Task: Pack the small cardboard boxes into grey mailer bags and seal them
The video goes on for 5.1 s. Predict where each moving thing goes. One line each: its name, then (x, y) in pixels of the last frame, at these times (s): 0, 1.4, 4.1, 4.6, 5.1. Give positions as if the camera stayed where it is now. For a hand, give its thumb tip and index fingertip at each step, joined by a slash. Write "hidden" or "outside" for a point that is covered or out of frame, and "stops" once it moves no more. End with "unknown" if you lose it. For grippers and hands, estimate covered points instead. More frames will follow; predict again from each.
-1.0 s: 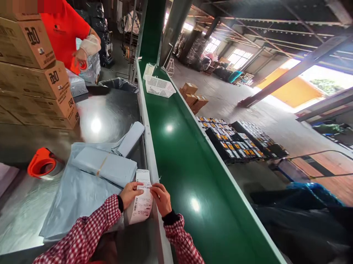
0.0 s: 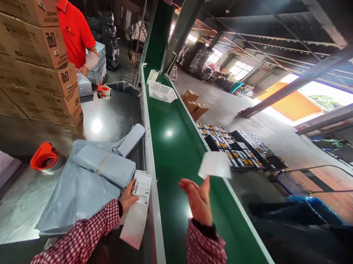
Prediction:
strip of shipping labels: (138, 204) (147, 192) hidden hidden hidden
left hand: (139, 198)/(136, 180) (141, 186)/(136, 190) unknown
right hand: (182, 180)/(197, 170) (173, 168)/(190, 158) outside unknown

